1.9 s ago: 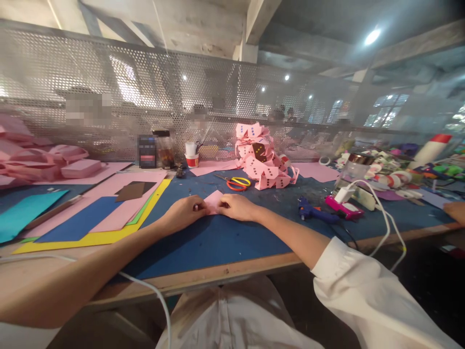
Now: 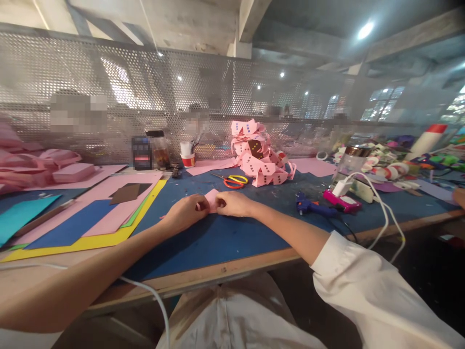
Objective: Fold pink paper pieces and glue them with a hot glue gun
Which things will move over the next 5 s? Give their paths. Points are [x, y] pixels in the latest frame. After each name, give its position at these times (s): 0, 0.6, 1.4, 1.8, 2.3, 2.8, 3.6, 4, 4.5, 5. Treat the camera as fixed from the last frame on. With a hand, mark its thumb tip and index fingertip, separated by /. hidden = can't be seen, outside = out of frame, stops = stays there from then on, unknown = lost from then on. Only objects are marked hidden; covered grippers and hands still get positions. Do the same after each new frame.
left hand: [206, 210]/[207, 210] [204, 210]/[204, 212] [198, 211]/[197, 213] [194, 212]/[192, 213] [186, 214]/[184, 215] [186, 214]/[185, 215] [192, 212]/[189, 213] [196, 210]/[194, 213] stops
right hand: [216, 211]/[218, 209] [232, 209]/[231, 208] [241, 206]/[239, 206] [241, 207]/[239, 207] [242, 207]/[240, 207] [249, 205]/[247, 207] [224, 212]/[226, 208] stops

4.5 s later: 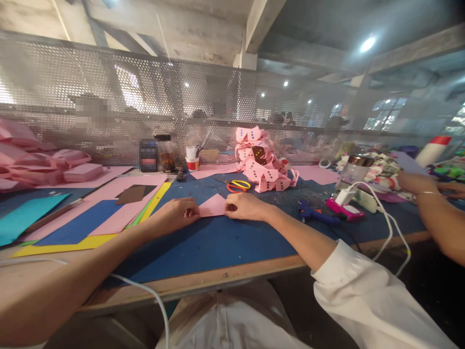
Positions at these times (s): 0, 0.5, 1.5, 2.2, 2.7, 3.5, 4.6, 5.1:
left hand: [199, 215]/[197, 218] [200, 214]/[197, 216] [199, 213]/[196, 215] [205, 214]/[207, 216] [210, 213]/[209, 215] [203, 214]/[204, 216] [187, 215]/[186, 218] [196, 213]/[191, 215]
right hand: [229, 213]/[228, 212] [228, 213]/[228, 213] [231, 212]/[228, 212] [222, 212]/[220, 213] [218, 213]/[216, 213] [230, 213]/[228, 212] [248, 212]/[246, 212] [226, 215]/[228, 212]

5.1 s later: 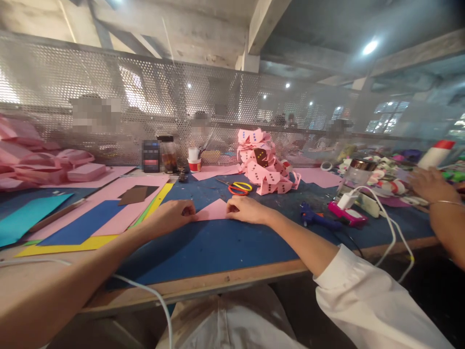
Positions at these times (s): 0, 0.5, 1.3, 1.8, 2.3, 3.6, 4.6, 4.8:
folded pink paper: [215, 211] [207, 193] [213, 192] [210, 208] [203, 219] [205, 223] [212, 229] [212, 230]
left hand: [198, 215]/[193, 216] [211, 202]/[213, 205] [209, 189]/[208, 194] [210, 200]/[214, 196] [212, 212]/[216, 207] [211, 215]/[213, 213] [214, 219]/[215, 217] [213, 218]/[215, 216]
right hand: [228, 217]/[230, 214] [220, 204]/[222, 205] [229, 186]/[230, 195] [228, 202]/[214, 196] [214, 224]/[216, 218] [213, 224]/[211, 225] [215, 223]/[219, 218] [216, 222]/[219, 217]

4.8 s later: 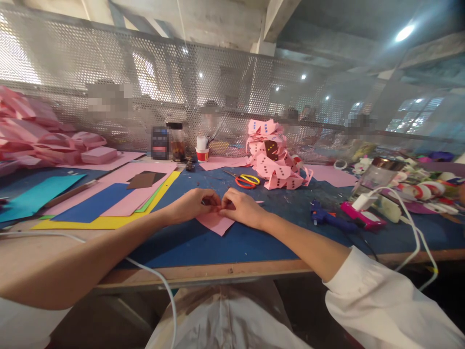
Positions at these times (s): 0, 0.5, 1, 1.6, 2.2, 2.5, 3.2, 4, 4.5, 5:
folded pink paper: [217, 220] [217, 218] [217, 216] [214, 209] [212, 206] [214, 208] stops
left hand: [218, 209]/[220, 207] [215, 206]/[218, 206] [214, 205]/[218, 203] [215, 198]/[213, 196] [214, 200]/[214, 197] [214, 201]/[215, 199] [217, 202]/[218, 206] [217, 206]/[215, 207] [218, 207]/[215, 207] [210, 215]/[216, 216]
right hand: [221, 213]/[224, 208] [226, 207]/[226, 204] [228, 204]/[224, 203] [233, 211]/[219, 206] [222, 209]/[223, 209] [221, 208]/[226, 209] [220, 212]/[229, 213] [224, 207]/[225, 205] [221, 213]/[221, 210] [221, 212]/[222, 210]

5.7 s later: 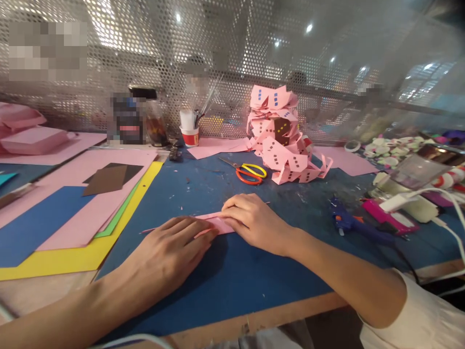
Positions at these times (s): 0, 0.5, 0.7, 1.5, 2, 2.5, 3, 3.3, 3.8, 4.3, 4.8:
folded pink paper: [217, 223] [216, 221] [215, 220] [217, 218] [218, 219] [219, 222] [222, 224] [225, 224] [227, 224] [221, 225] [221, 225]
left hand: [206, 246]/[220, 236] [207, 244]/[225, 233] [207, 242]/[224, 231] [204, 243]/[221, 233] [208, 241]/[222, 235] [208, 244]/[222, 235] [208, 243]/[216, 239] [218, 226]/[213, 232] [220, 228]/[218, 230] [201, 229]/[215, 231] [194, 234]/[211, 234]
right hand: [229, 220]/[218, 219] [232, 221]/[216, 219] [232, 221]/[216, 219] [227, 225]/[219, 217] [226, 229]/[219, 216] [234, 229]/[220, 217] [236, 230]/[219, 219] [231, 229]/[221, 218] [231, 226]/[220, 214] [234, 227]/[220, 216] [236, 228]/[220, 219]

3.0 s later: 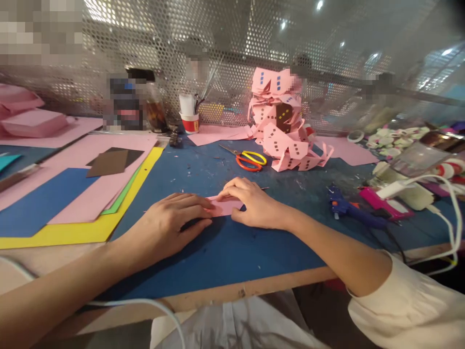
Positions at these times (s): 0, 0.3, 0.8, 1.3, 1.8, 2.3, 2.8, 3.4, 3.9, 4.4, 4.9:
left hand: [207, 221]/[215, 219] [217, 207]/[213, 213] [218, 209]/[217, 211] [200, 209]/[214, 212] [194, 213]/[210, 214] [204, 211]/[213, 215] [207, 210]/[213, 215] [212, 210]/[216, 212] [198, 209]/[211, 211] [209, 196]/[211, 199] [208, 197]/[211, 202]
right hand: [234, 211]/[219, 201] [230, 211]/[220, 200] [229, 208]/[219, 197] [232, 209]/[220, 199] [235, 210]/[219, 201] [234, 211]/[220, 201] [226, 213]/[220, 200] [236, 212]/[221, 200] [237, 199]/[223, 197] [231, 193]/[228, 194] [230, 194]/[229, 194]

